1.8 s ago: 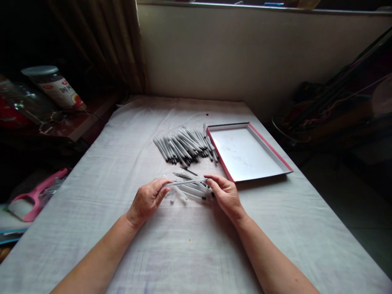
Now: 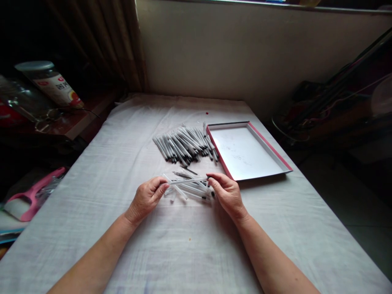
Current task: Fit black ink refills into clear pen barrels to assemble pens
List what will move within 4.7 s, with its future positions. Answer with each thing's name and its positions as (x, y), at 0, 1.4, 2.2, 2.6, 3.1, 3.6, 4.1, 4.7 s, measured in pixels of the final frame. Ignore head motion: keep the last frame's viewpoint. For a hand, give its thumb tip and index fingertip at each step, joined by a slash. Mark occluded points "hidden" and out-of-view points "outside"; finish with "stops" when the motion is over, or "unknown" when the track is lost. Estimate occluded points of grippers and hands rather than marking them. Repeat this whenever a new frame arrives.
clear pen barrel: (184, 181) (148, 167) (182, 190) hidden hidden hidden hidden hidden
clear pen barrel: hidden hidden hidden hidden hidden hidden (184, 141) (188, 183)
left hand: (167, 184)/(167, 186) (134, 170)/(134, 173) (167, 189)/(168, 193) (153, 171)/(153, 173) (156, 166)/(157, 164) (180, 152)/(188, 151) (181, 148)/(186, 149) (181, 185)/(186, 182)
right hand: (210, 179)/(206, 176) (208, 182)/(205, 185) (199, 192)/(196, 196) (198, 183)/(196, 181) (197, 184)/(196, 179) (204, 182)/(199, 181) (206, 181)/(201, 179) (199, 186)/(196, 187)

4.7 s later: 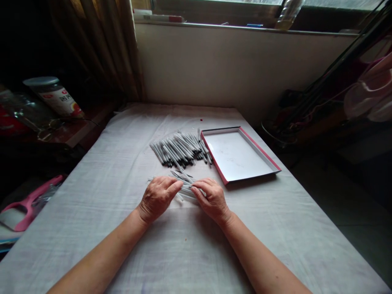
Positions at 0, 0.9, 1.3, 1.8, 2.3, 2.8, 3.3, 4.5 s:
clear pen barrel: (183, 185) (179, 183) (178, 184) (179, 185) (179, 184) (178, 186) (176, 182) (145, 174)
left hand: (177, 187)/(181, 184) (163, 189)/(165, 186) (164, 188)/(164, 183) (164, 187)/(165, 187) (164, 187)/(165, 189) (167, 191)/(167, 186) (162, 186)/(163, 188) (133, 178)/(133, 178)
right hand: (193, 187)/(191, 188) (200, 183)/(197, 185) (200, 182)/(198, 183) (200, 182)/(197, 181) (200, 183)/(197, 182) (201, 181)/(199, 183) (203, 179)/(199, 176) (204, 179)/(200, 181)

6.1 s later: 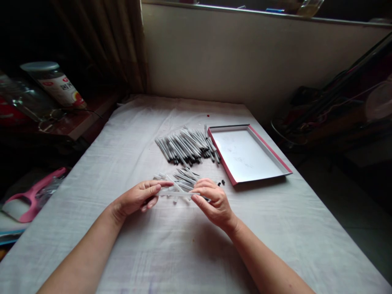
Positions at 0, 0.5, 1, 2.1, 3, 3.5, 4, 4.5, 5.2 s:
clear pen barrel: hidden hidden hidden (206, 143) (178, 181) stops
left hand: (163, 186)/(172, 185) (168, 188)/(173, 187) (154, 177)/(154, 182) (158, 179)/(160, 173) (162, 184)/(164, 173) (163, 187)/(167, 185) (160, 182)/(160, 184) (161, 183)/(161, 182) (162, 184)/(163, 183)
right hand: (193, 195)/(188, 197) (193, 192)/(188, 193) (201, 178)/(203, 178) (207, 152)/(208, 149) (201, 181)/(198, 187) (204, 180)/(198, 179) stops

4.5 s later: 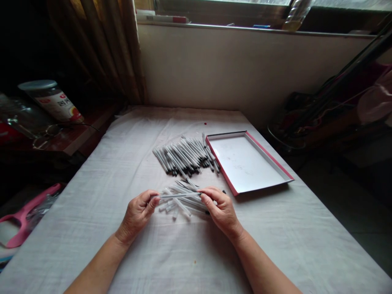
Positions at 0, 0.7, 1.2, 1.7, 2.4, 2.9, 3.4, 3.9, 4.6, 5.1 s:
clear pen barrel: (178, 195) (179, 196) (180, 197) (174, 192) (177, 193) (173, 194) (153, 190) (151, 188) (174, 208) hidden
small black pen tip: (201, 194) (202, 193) (201, 194) (208, 186) stops
left hand: (160, 199)/(160, 197) (161, 200)/(161, 198) (161, 200)/(163, 197) (156, 195)/(156, 204) (158, 196)/(157, 203) (153, 195)/(154, 198) (139, 191)/(139, 193) (136, 189)/(136, 191) (160, 203)/(153, 216) (151, 193)/(150, 193)
right hand: (203, 195)/(196, 193) (204, 194)/(198, 193) (203, 195)/(197, 194) (210, 189)/(205, 185) (210, 189)/(205, 186) (206, 192)/(202, 193) (208, 190)/(203, 188) (204, 193)/(199, 190) (188, 211)/(188, 212) (193, 196)/(192, 195)

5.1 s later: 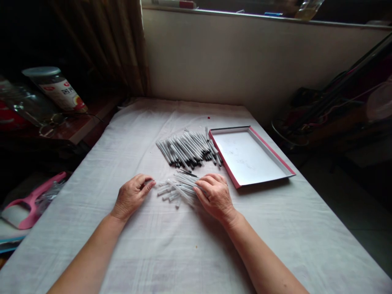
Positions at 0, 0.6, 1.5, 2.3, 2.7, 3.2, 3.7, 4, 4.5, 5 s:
clear pen barrel: hidden (184, 164) (179, 179) (181, 186) stops
left hand: (155, 182)/(153, 182) (156, 183)/(157, 182) (161, 187)/(160, 173) (160, 188)/(161, 190) (164, 188)/(163, 180) (164, 189)/(162, 181) (164, 190)/(164, 187) (165, 191)/(164, 185) (166, 193)/(166, 188) (162, 188)/(157, 205)
right hand: (195, 187)/(194, 185) (189, 170)/(191, 173) (201, 187)/(198, 187) (205, 185)/(204, 182) (204, 185)/(203, 182) (204, 185)/(203, 183) (204, 185)/(202, 183) (204, 185)/(203, 183) (204, 185)/(203, 182) (207, 184)/(205, 180)

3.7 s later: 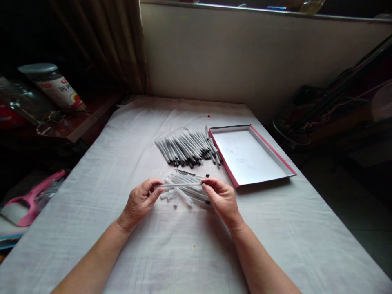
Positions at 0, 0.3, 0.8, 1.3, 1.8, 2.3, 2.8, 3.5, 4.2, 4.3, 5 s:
clear pen barrel: (180, 185) (180, 185) (180, 186) (178, 186) (174, 185) (177, 190) (153, 175) (158, 181) (154, 180) (153, 179) (169, 189)
black ink refill: hidden hidden hidden hidden hidden hidden (197, 178) (188, 174) (186, 173) (185, 173) (190, 170)
left hand: (162, 189)/(162, 187) (163, 190)/(163, 184) (164, 192)/(164, 187) (160, 188)/(155, 205) (158, 188)/(154, 202) (161, 191)/(157, 204) (137, 179)/(134, 190) (144, 185)/(139, 195) (138, 182)/(136, 190) (138, 182)/(135, 190) (154, 189)/(154, 194)
right hand: (203, 185)/(201, 183) (203, 185)/(201, 183) (203, 185)/(201, 182) (206, 184)/(204, 180) (205, 182)/(200, 179) (199, 187)/(196, 186) (214, 178)/(213, 177) (196, 183)/(190, 173) (185, 177)/(186, 176) (184, 176)/(186, 174) (185, 189)/(183, 187)

